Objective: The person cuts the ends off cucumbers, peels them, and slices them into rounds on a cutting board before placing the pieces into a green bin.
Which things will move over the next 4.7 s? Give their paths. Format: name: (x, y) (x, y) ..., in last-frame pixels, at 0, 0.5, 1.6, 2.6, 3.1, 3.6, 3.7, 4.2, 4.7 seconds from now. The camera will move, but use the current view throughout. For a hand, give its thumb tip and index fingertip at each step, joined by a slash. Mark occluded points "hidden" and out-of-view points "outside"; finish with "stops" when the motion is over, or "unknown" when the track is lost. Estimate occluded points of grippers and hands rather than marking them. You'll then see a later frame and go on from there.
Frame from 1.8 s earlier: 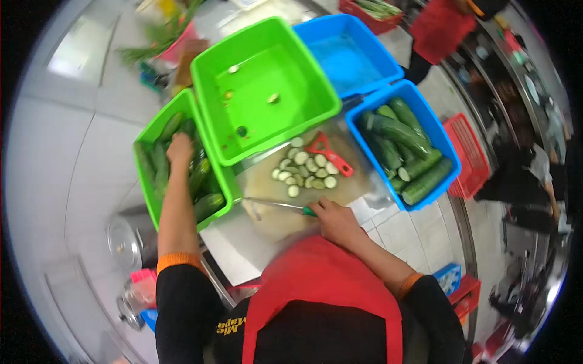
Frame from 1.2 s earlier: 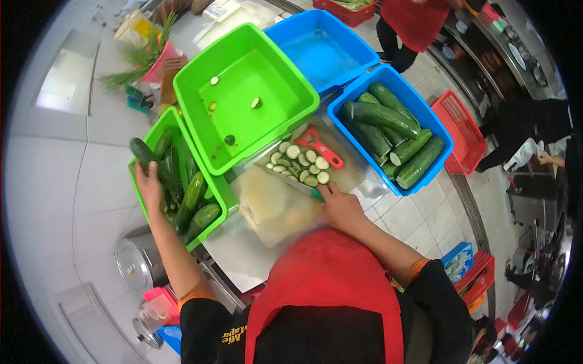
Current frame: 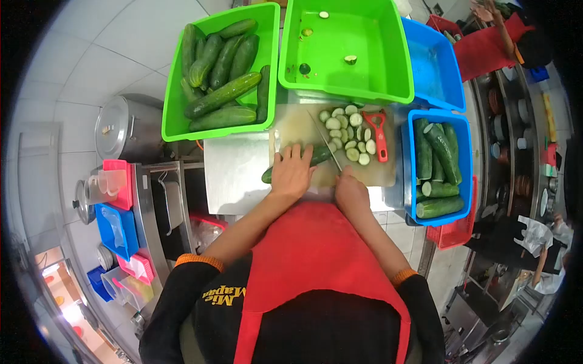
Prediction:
green-handled knife: (332, 153) (328, 145) (321, 148) (330, 158) (330, 158) (330, 158) (330, 158) (330, 158) (320, 148)
dark green cucumber: (300, 163) (293, 168) (306, 154) (453, 194) stops
left hand: (314, 166)/(308, 144) (284, 180)/(273, 158) (304, 165)/(300, 147) (316, 185)/(321, 166) (308, 171)/(317, 155) (281, 162)/(281, 163) (279, 155)/(280, 155) (311, 146)/(312, 143) (207, 72)/(207, 67)
right hand: (338, 176)/(346, 176) (334, 169)/(345, 167) (334, 168)/(338, 166) (440, 195)/(463, 196) (437, 179)/(442, 179) (371, 151)/(377, 140) (371, 152)/(381, 136) (364, 120)/(376, 110) (312, 149)/(310, 142)

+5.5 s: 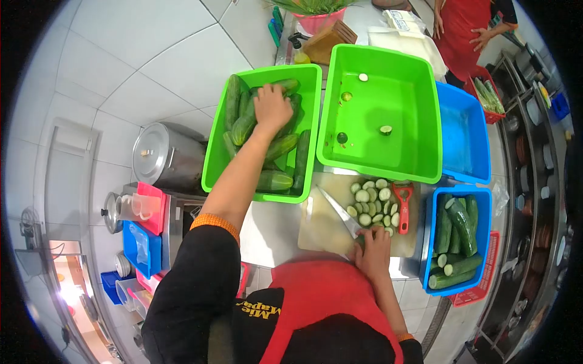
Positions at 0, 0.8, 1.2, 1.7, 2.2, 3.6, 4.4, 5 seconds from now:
dark green cucumber: hidden hidden hidden hidden hidden (239, 154) (223, 143) (240, 152)
plump green cucumber: (248, 121) (278, 127) stops
left hand: (292, 105)/(284, 94) (269, 85)/(263, 79) (255, 104)/(242, 95) (252, 104)/(239, 103) (260, 112)/(250, 103) (237, 138)/(216, 130) (209, 115)/(194, 106) (244, 109)/(227, 109)

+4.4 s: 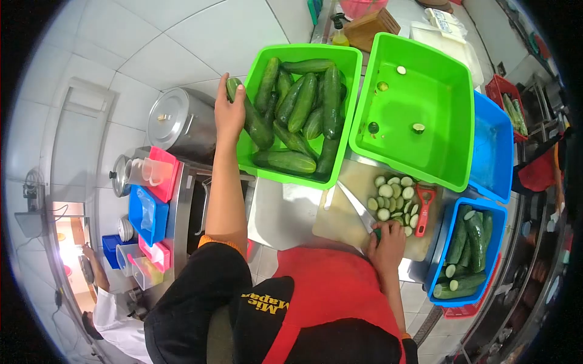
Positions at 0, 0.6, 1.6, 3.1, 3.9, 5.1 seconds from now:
green-handled knife: (366, 219) (367, 220) (382, 219) (369, 226) (373, 225) (364, 215)
lighter green cucumber: (267, 84) (269, 79) (324, 186) (335, 213) (350, 254) (330, 225)
dark green cucumber: (251, 115) (266, 126) stops
left hand: (239, 83)/(222, 72) (275, 82)/(257, 80) (317, 202)/(310, 174) (349, 215)/(351, 196) (350, 261)/(362, 242) (338, 234)/(342, 215)
right hand: (376, 232)/(378, 224) (376, 234)/(379, 224) (384, 237)/(392, 231) (372, 251)/(378, 245) (380, 252)/(385, 246) (364, 241)/(369, 239)

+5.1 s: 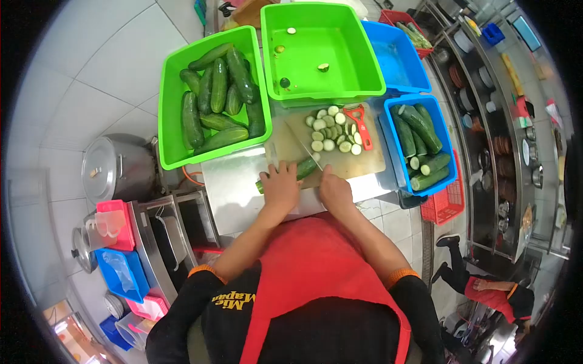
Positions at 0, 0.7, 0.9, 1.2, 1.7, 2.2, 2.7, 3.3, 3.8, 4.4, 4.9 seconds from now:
green-handled knife: (312, 157) (309, 170) stops
red peeler: (361, 126) (361, 126) (361, 126) (361, 126) (360, 123) (359, 118) (296, 123) (293, 139) stops
lighter green cucumber: (287, 177) (258, 182) (257, 186) (232, 199) (229, 192) (234, 189) (238, 187) (234, 185) (237, 186) (244, 183) (241, 184)
handful of cucumber ends: (325, 129) (321, 129) (320, 126) (320, 107) (307, 51) stops
left hand: (298, 181)/(292, 162) (262, 178)/(259, 174) (261, 183)/(259, 178) (235, 192)/(236, 186) (230, 186)/(234, 177) (235, 182)/(238, 178) (241, 181)/(243, 179) (240, 180)/(240, 177) (241, 183)/(240, 177) (248, 180)/(248, 175) (246, 181)/(246, 178)
right hand: (325, 177)/(328, 174) (300, 135)/(307, 119) (303, 127)/(308, 120) (304, 100)/(308, 94) (346, 88)/(352, 81) (356, 132)/(360, 115) (312, 128)/(302, 117) (328, 114)/(334, 103) (337, 67)/(346, 52) (316, 130)/(311, 117) (318, 139)/(312, 132)

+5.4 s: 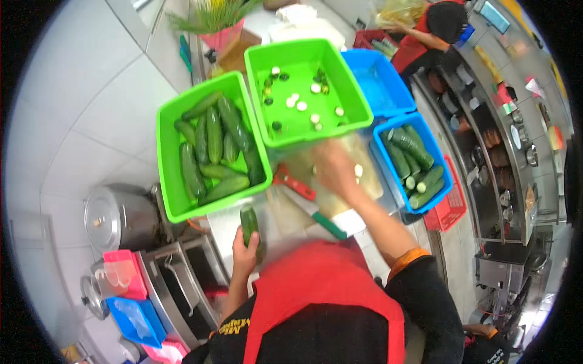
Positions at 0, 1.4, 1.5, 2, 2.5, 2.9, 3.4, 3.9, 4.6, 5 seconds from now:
red peeler: (294, 184) (294, 184) (294, 184) (314, 199) (348, 223) (376, 212) (392, 221) (387, 184) (370, 142) (337, 198)
lighter green cucumber: (251, 232) (258, 228) (254, 229) (257, 236) (308, 147) (326, 163) (328, 223) (308, 186) (332, 179) (258, 153)
large green plastic bin: (306, 92) (306, 92) (306, 92) (306, 92) (306, 91) (319, 113) (325, 159) stops
handful of cucumber ends: (355, 172) (319, 94) (327, 170) stops
left hand: (256, 230)/(254, 225) (262, 227)/(259, 218) (259, 229)/(256, 219) (267, 236)/(260, 223) (310, 148)/(314, 134) (321, 161)/(326, 148) (337, 229)/(326, 209) (289, 161)/(309, 160) (315, 159)/(301, 130) (225, 147)/(240, 134)
right hand: (323, 155)/(319, 143) (311, 109)/(326, 98) (303, 140)/(313, 123) (321, 210)/(325, 198) (349, 228)/(357, 222) (375, 217)/(383, 217) (386, 221)/(391, 215) (390, 197)/(397, 175) (376, 161)/(372, 143) (347, 205)/(343, 198)

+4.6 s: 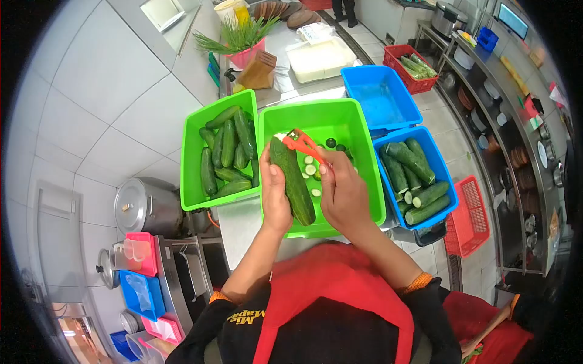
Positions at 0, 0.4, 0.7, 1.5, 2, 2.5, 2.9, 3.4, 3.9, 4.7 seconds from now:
red peeler: (305, 147) (310, 202) (300, 191) (300, 181) (297, 142) (311, 185) (313, 204) (325, 163) (320, 179) (342, 192)
lighter green cucumber: (292, 181) (247, 159) (255, 170) (272, 170) (290, 180) (252, 165) (244, 163) (278, 183) (264, 176) (285, 177)
left hand: (271, 162)/(272, 140) (219, 151)/(235, 142) (225, 161)/(248, 152) (251, 152)/(246, 136) (263, 154)/(277, 138) (227, 151)/(221, 143) (214, 153)/(222, 141) (255, 157)/(276, 147) (238, 158)/(248, 146) (263, 155)/(275, 143)
right hand: (325, 166)/(322, 150) (322, 210)/(319, 203) (322, 204)/(314, 190) (319, 193)/(314, 181) (320, 157)/(315, 144) (321, 199)/(318, 187) (329, 215)/(320, 203) (338, 173)/(338, 162) (336, 192)/(335, 182) (347, 211)/(346, 192)

